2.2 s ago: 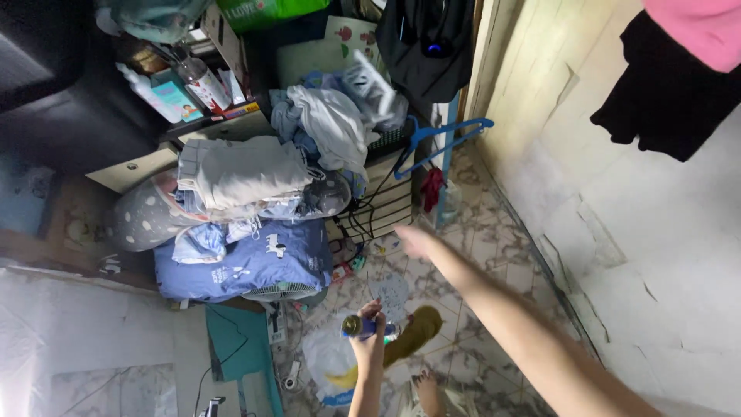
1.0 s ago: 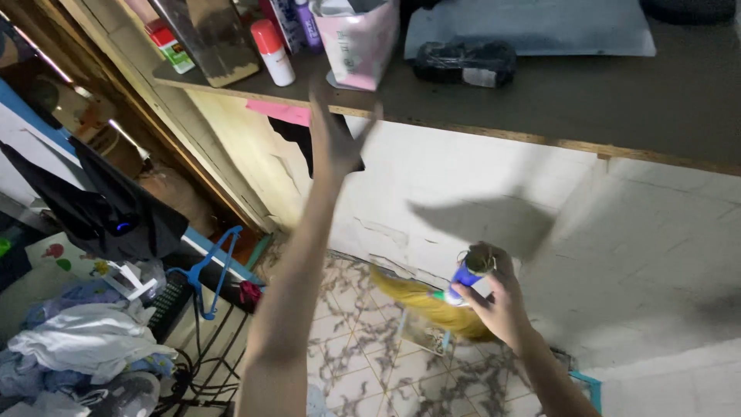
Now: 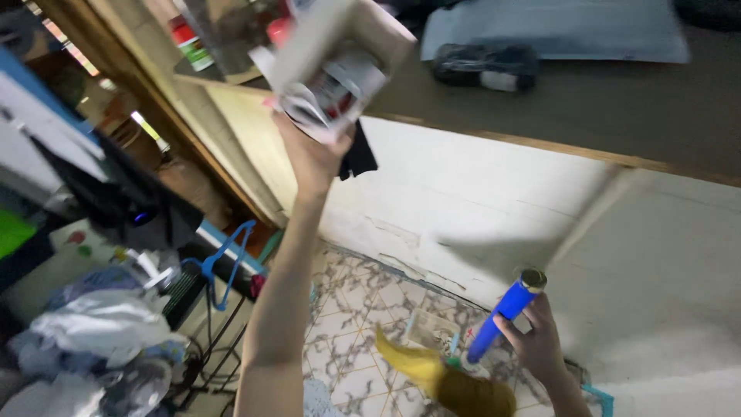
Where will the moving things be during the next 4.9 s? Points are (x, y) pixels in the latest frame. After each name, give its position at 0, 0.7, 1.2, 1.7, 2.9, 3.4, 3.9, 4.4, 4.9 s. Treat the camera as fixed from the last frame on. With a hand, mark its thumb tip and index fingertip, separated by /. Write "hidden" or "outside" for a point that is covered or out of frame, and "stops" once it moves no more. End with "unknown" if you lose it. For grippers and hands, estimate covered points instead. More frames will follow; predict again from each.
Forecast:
yellow broom with blue handle: (465, 364) (407, 325) (439, 371) outside (482, 371) (476, 362) outside outside outside
pink and white cardboard box: (336, 70) (285, 207) (376, 298) (499, 344) outside stops
small black wrapped parcel: (485, 67) (485, 67) (485, 67) (485, 67) (485, 67) (490, 68) (542, 326) (540, 391) (611, 414)
left hand: (351, 123)/(293, 91) (286, 239)/(249, 226) (374, 325)/(348, 297) (490, 358)/(483, 320) (467, 184)/(467, 169) (481, 84)/(488, 34) (543, 329)/(543, 314) (573, 396)/(568, 373) (652, 381)/(661, 372)
right hand: (497, 319)/(504, 304) (438, 300)/(439, 289) (462, 380)/(468, 364) outside (502, 380)/(511, 367) (505, 369)/(514, 356) (522, 413)/(534, 402) outside outside

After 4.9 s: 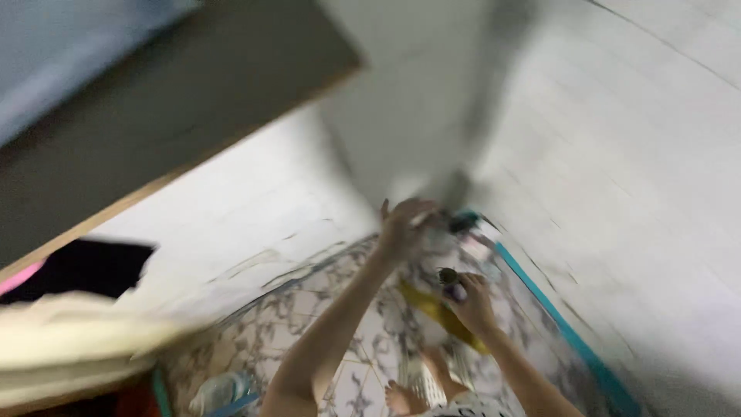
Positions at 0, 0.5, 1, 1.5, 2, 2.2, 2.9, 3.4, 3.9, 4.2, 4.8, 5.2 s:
yellow broom with blue handle: (446, 303) (377, 299) (332, 287) (415, 301) (404, 289) (405, 277) (471, 314) (519, 329) (512, 339) (469, 319) (348, 315) (310, 351)
flat gray mailer envelope: (75, 52) (75, 52) (97, 11) outside outside (51, 18) (191, 263) (427, 258) (436, 248) (440, 243) stops
left hand: (432, 212)/(432, 201) (162, 221)/(117, 213) outside outside (321, 302)/(298, 296) (346, 346)/(325, 340) (399, 377)/(393, 369) (436, 231)/(431, 221) (501, 227)/(510, 189) (433, 247)/(437, 199) (6, 352)/outside outside
right hand: (445, 294)/(454, 277) (333, 247)/(343, 222) (312, 228)/(314, 209) (375, 231)/(389, 219) (402, 230)/(413, 215) (420, 237)/(429, 224) (482, 297)/(492, 286) (534, 330)/(550, 324) (523, 325)/(534, 316) (477, 282)/(481, 273) (334, 277)/(333, 264) (325, 302)/(322, 290)

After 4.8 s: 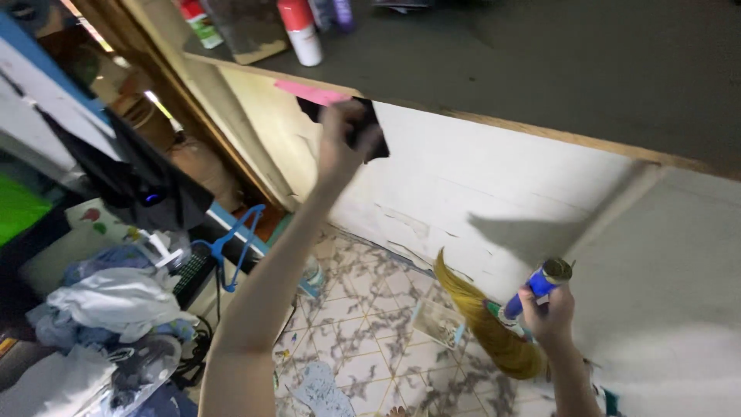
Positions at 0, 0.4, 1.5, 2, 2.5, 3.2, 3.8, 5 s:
yellow broom with blue handle: (504, 319) (449, 307) (444, 325) (358, 314) (322, 331) (347, 343) (329, 337) (301, 337)
clear container with gray lid: (249, 28) (239, 18) (182, 61) (146, 219) (115, 303) (238, 295) (191, 305) (25, 294)
left hand: (377, 131)/(356, 109) (245, 22)/(179, 11) (240, 76)/(134, 83) (243, 247)/(147, 269) (199, 300)/(116, 346) (287, 303)/(231, 322) (228, 299)/(180, 330) (71, 274)/(9, 325)
right hand: (525, 286)/(535, 277) (497, 292)/(501, 282) (462, 311)/(468, 296) (364, 270)/(363, 262) (340, 302)/(341, 290) (349, 304)/(347, 294) (340, 320)/(338, 311) (320, 314)/(321, 306)

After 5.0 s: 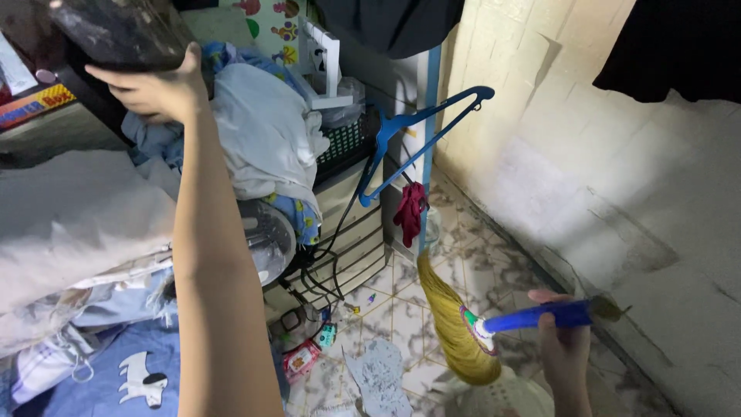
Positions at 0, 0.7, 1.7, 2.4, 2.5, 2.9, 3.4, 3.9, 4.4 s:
yellow broom with blue handle: (479, 330) (544, 347) hidden outside outside outside outside outside outside
clear container with gray lid: (122, 32) hidden hidden (167, 19) stops
left hand: (191, 50)/(83, 70) (463, 65)/(365, 31) unknown
right hand: (544, 313)/(547, 300) (658, 341)/(666, 321) unknown

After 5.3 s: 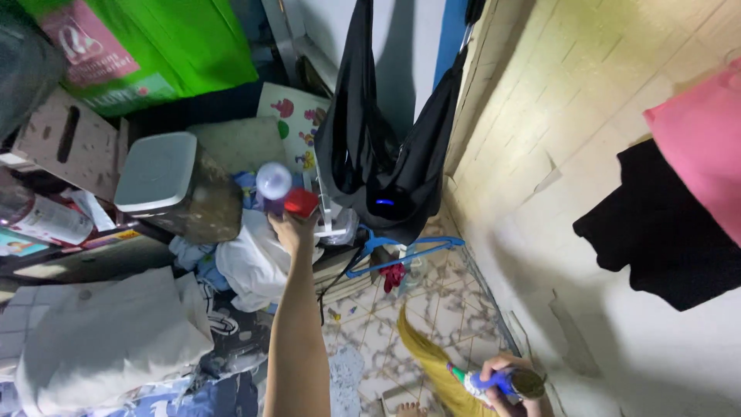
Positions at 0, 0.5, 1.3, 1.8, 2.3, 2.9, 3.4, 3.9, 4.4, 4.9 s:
yellow broom with blue handle: (469, 381) (478, 373) outside outside outside outside (459, 370) (466, 362) (458, 361) (466, 359)
green jar with red lid: (302, 206) (295, 207) (287, 196) stops
pink baby bottle: (273, 189) (301, 172) hidden hidden hidden (298, 165) stops
white bottle with red cap: hidden hidden hidden outside hidden (344, 284) (264, 190) (268, 186) (260, 190) (273, 214)
maroon box with blue pattern: hidden hidden hidden hidden hidden (336, 235) (260, 174) (248, 170) stops
left hand: (321, 212)/(282, 200) (289, 210)/(262, 201) outside outside unknown
right hand: (486, 388)/(496, 367) (540, 394)/(555, 375) outside outside outside (485, 352)/(494, 329) (467, 349)/(473, 336) (468, 359)/(474, 347) (473, 364)/(481, 347) (483, 367)/(493, 354)

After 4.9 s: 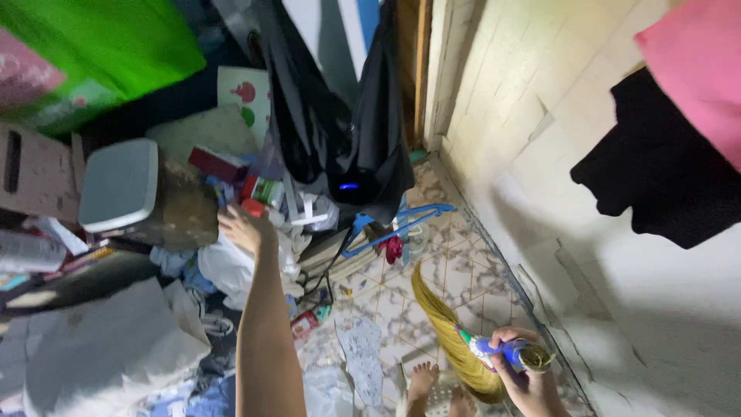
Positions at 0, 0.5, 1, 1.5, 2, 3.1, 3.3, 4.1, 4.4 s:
yellow broom with blue handle: (475, 345) outside outside outside outside (464, 390) (523, 414) outside outside
white bottle with red cap: (259, 212) (279, 229) (279, 229) (279, 229) (279, 229) hidden hidden hidden hidden
white, blue and orange soap packet: outside outside outside outside outside (272, 196) hidden hidden hidden
left hand: (265, 210)/(229, 203) (528, 207)/(527, 173) outside unknown
right hand: (493, 352)/(503, 338) (635, 415)/(657, 407) outside outside outside (520, 389)/(537, 372) (551, 407)/(566, 397) outside outside

